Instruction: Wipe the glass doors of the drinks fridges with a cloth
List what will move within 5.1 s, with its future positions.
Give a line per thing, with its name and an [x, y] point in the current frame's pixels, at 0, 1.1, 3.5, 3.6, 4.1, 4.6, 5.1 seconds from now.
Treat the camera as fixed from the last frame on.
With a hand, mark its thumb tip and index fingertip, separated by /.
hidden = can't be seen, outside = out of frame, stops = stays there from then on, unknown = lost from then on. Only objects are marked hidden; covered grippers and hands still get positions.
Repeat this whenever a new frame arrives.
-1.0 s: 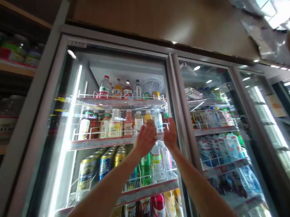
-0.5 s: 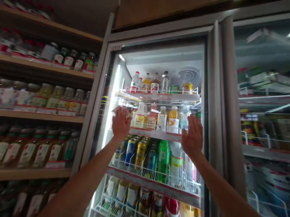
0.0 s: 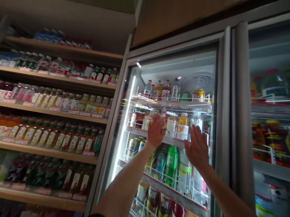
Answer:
small off-white cleaning cloth: [157, 119] [137, 110] [132, 116] [122, 116] [120, 120] [125, 112] [126, 115]
left hand: [165, 130]/[164, 120] [145, 114]/[144, 108] [135, 123]/[135, 115] [129, 120]/[128, 113] [127, 123]/[126, 116] [133, 118]/[133, 111] [135, 119]/[134, 112]
right hand: [185, 140]/[191, 127] [183, 122]/[188, 111] [177, 108]/[182, 98] [177, 108]/[182, 98] [177, 110]/[182, 100] [179, 110]/[183, 101] [177, 114]/[180, 105]

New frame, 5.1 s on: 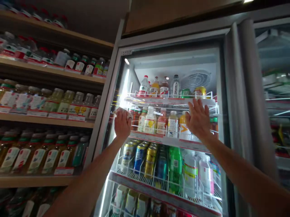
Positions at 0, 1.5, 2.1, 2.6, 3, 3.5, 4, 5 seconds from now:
small off-white cleaning cloth: [123, 115] [204, 121] [162, 126] [165, 126] [159, 129] [160, 137] [175, 134] [215, 153]
left hand: [135, 119]/[133, 111] [153, 124]/[149, 111] [151, 128]/[149, 114] [149, 131]/[147, 118] [137, 138]/[134, 125] stops
right hand: [187, 111]/[189, 101] [195, 127]/[199, 115] [161, 136]/[159, 127] [165, 139]/[161, 129] [157, 142]/[155, 133] [159, 150]/[155, 138] [172, 147]/[172, 134] [200, 156]/[212, 147]

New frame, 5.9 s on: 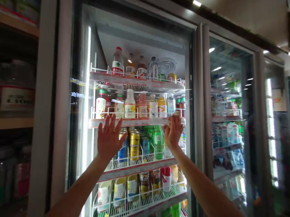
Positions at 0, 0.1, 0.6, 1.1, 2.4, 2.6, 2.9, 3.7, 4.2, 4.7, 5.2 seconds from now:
small off-white cleaning cloth: [174, 119] [152, 123] [135, 132] [154, 131] [166, 135] [179, 133] [141, 147] [127, 101] [117, 87] [144, 90] [168, 93]
left hand: [126, 132]/[122, 118] [126, 132]/[122, 118] [123, 135]/[120, 122] [123, 136]/[120, 123] [123, 138]/[120, 126] [124, 139]/[121, 127] [124, 140]/[121, 128] [97, 143]/[93, 130] [104, 107]/[98, 96] [111, 96]/[105, 86] [115, 92]/[107, 80]
right hand: [166, 128]/[169, 118] [148, 137]/[145, 127] [137, 142]/[132, 133] [155, 142]/[152, 132] [163, 146]/[163, 135] [173, 143]/[175, 132] [144, 157]/[139, 146] [124, 118]/[120, 106] [120, 101]/[114, 89] [144, 102]/[141, 91] [165, 102]/[166, 92]

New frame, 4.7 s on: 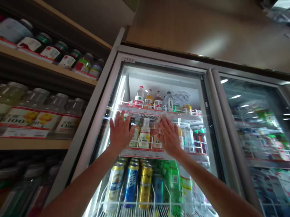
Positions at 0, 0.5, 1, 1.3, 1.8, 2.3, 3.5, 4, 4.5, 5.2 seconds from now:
small off-white cleaning cloth: [162, 121] [186, 125] [170, 129] [186, 119] [165, 126] [159, 133] [192, 133] [161, 131] [157, 137] [183, 136]
left hand: [133, 126]/[129, 116] [137, 123]/[132, 112] [139, 124]/[133, 112] [136, 126]/[132, 115] [135, 130]/[132, 118] [136, 133]/[132, 122] unknown
right hand: [162, 132]/[159, 122] [184, 134]/[184, 123] [174, 138]/[170, 126] [179, 128]/[182, 117] [164, 136]/[162, 124] [163, 144]/[160, 131] [184, 141]/[187, 130] [160, 146]/[159, 133] [160, 150]/[158, 137] [176, 146]/[179, 134]

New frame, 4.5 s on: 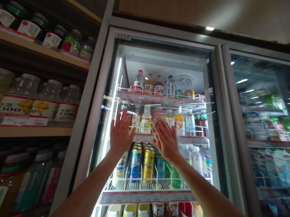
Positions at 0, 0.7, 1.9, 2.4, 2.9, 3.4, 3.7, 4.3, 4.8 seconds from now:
small off-white cleaning cloth: [158, 122] [185, 120] [196, 121] [156, 117] [139, 113] [134, 108] [117, 108] [127, 118] [143, 140]
left hand: [134, 127]/[131, 115] [135, 129]/[132, 116] [135, 132]/[131, 118] [158, 140]/[157, 124] [135, 125]/[142, 118] [144, 126]/[142, 114] [128, 121]/[129, 110] [139, 138]/[136, 123] [148, 162]/[145, 144]
right hand: [161, 134]/[159, 122] [177, 130]/[180, 118] [188, 130]/[191, 119] [159, 130]/[162, 114] [168, 131]/[169, 119] [170, 132]/[170, 120] [171, 132]/[170, 120] stops

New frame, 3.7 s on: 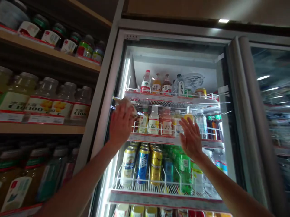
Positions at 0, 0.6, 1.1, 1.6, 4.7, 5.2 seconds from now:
small off-white cleaning cloth: [126, 107] [135, 117] [151, 140] [149, 141] hidden hidden
left hand: [136, 120]/[137, 109] [147, 138]/[144, 122] [156, 163]/[154, 144] [154, 160]/[153, 143] unknown

